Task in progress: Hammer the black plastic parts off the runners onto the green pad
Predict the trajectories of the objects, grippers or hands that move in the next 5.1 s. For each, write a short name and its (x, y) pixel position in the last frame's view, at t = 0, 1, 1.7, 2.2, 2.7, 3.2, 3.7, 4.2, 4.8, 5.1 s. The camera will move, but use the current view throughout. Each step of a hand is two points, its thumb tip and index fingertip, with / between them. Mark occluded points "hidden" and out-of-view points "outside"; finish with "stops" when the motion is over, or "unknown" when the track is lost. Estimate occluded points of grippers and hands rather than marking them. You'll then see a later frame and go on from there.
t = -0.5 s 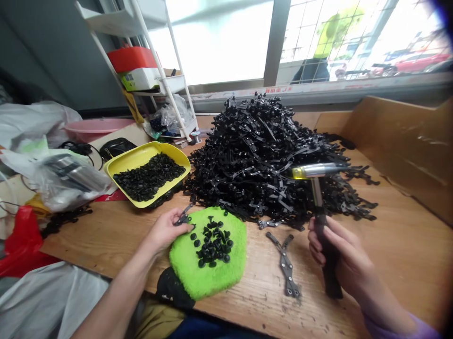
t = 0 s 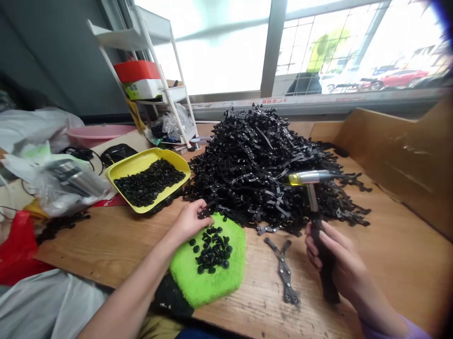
small mallet with yellow tip and black grip: (316, 222) (316, 226) (259, 242) (250, 248) (233, 247) (226, 239) (220, 246) (228, 237) (225, 237) (222, 232)
black Y-shaped plastic runner: (205, 213) (175, 226) (174, 232) (177, 236) stops
left hand: (212, 221)/(207, 215) (180, 228)/(181, 222) (183, 232)/(181, 226) (187, 236)/(183, 230) (188, 236)/(183, 230) (187, 236)/(182, 231) (188, 236)/(182, 232) (182, 233)/(179, 231) stops
right hand: (318, 231)/(309, 233) (315, 233)/(310, 237) (273, 265)/(269, 247) (266, 269)/(257, 249) (247, 261)/(237, 252) (237, 252)/(242, 261) (234, 253)/(241, 259) (239, 246)/(245, 257) (237, 246)/(243, 256) (230, 244)/(235, 252)

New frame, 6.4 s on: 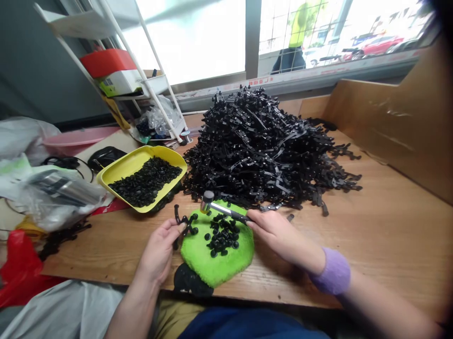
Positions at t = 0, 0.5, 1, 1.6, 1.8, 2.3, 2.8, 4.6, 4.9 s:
small mallet with yellow tip and black grip: (237, 217) (239, 212) (239, 217) (242, 230) (238, 234) (251, 210) (247, 214) (316, 193) (320, 194)
black Y-shaped plastic runner: (183, 223) (191, 223) (192, 220) (191, 221) (190, 220) (196, 221) (196, 223) hidden hidden
left hand: (188, 225)/(185, 223) (194, 221)/(192, 219) (199, 222)/(193, 220) (200, 222)/(192, 222) (198, 221)/(191, 218) (201, 214)/(205, 212) (200, 215)/(206, 214) (198, 246)/(196, 215) (237, 248)/(229, 211)
right hand: (248, 222)/(257, 231) (250, 218)/(257, 228) (249, 224)/(254, 231) (253, 239)/(258, 246) (254, 238)/(259, 245) (261, 217)/(263, 227) (257, 219)/(257, 227) (318, 199)/(315, 207) (324, 202)/(317, 207)

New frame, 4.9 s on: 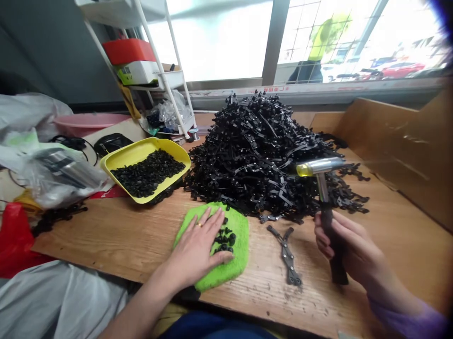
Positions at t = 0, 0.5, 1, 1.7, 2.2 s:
small mallet with yellow tip and black grip: (326, 211) (336, 212) (334, 213) (336, 212) (330, 215)
left hand: (231, 254)/(229, 214) (187, 236)/(188, 205) (197, 227)/(193, 230) (188, 241)/(187, 246) (185, 243)/(189, 246)

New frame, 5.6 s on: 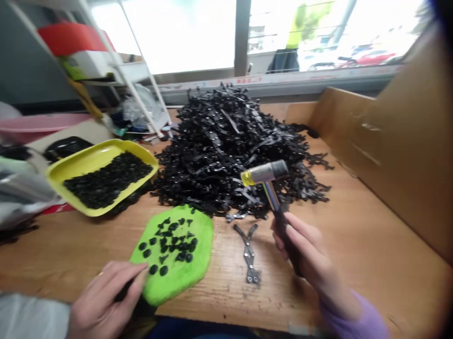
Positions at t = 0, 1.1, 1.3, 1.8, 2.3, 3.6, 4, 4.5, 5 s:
small mallet with yellow tip and black grip: hidden (319, 205) (314, 208) (280, 216) (230, 235) (180, 253) (187, 239) (186, 243) (178, 240)
black Y-shaped plastic runner: (249, 253) (256, 282) (214, 249) (128, 249) (133, 251) stops
left hand: (149, 281)/(156, 268) (251, 295)/(249, 291) (209, 275)/(208, 265) (129, 250)/(128, 246) (133, 252)/(131, 247) (138, 249)/(131, 247) (134, 256)/(130, 248) (134, 258)/(135, 247) (134, 255)/(136, 245)

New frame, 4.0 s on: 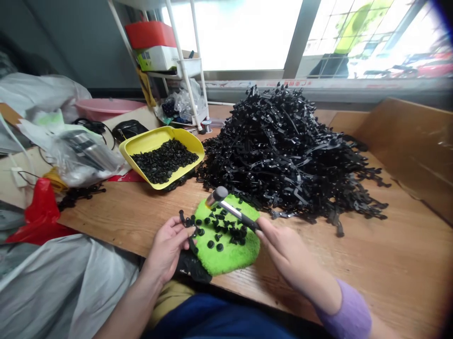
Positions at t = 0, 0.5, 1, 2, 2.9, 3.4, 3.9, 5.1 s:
small mallet with yellow tip and black grip: (247, 221) (242, 225) (237, 220) (239, 215) (250, 214) (248, 217) (240, 215) (253, 221)
black Y-shaped plastic runner: (188, 227) (189, 229) (189, 226) (187, 225) (196, 225) (196, 222) (198, 221) (200, 226)
left hand: (196, 227)/(189, 221) (197, 229)/(193, 220) (197, 226)/(193, 219) (193, 225)/(194, 216) (200, 225)/(205, 218) (197, 223)/(201, 217) (196, 223)/(199, 228) (205, 229)/(202, 223)
right hand: (257, 231)/(259, 241) (255, 234)/(258, 244) (246, 232)/(252, 241) (249, 224)/(256, 234) (259, 224)/(264, 235) (258, 229)/(265, 238) (250, 229)/(255, 237) (267, 230)/(266, 239)

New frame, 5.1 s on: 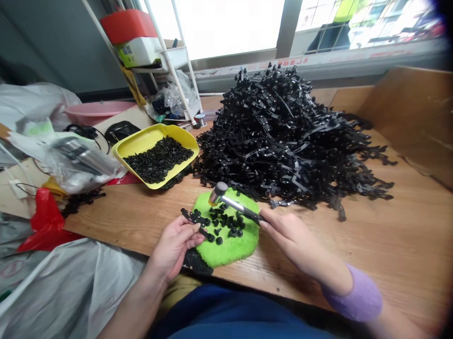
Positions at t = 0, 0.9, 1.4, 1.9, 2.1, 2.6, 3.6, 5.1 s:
small mallet with yellow tip and black grip: (250, 214) (247, 243) (349, 221) (355, 245) (355, 242) (353, 242) (358, 244) (338, 241)
black plastic runner strips: hidden hidden hidden hidden hidden (268, 173) (337, 159) (163, 219)
left hand: (202, 225)/(199, 219) (201, 226)/(192, 226) unknown
right hand: (264, 222)/(264, 230) (265, 255)/(269, 262) (368, 238)/(353, 254) (362, 254)/(350, 258) (357, 253)/(347, 255) (356, 253)/(345, 255) (362, 256)/(347, 256) (341, 259)/(329, 251)

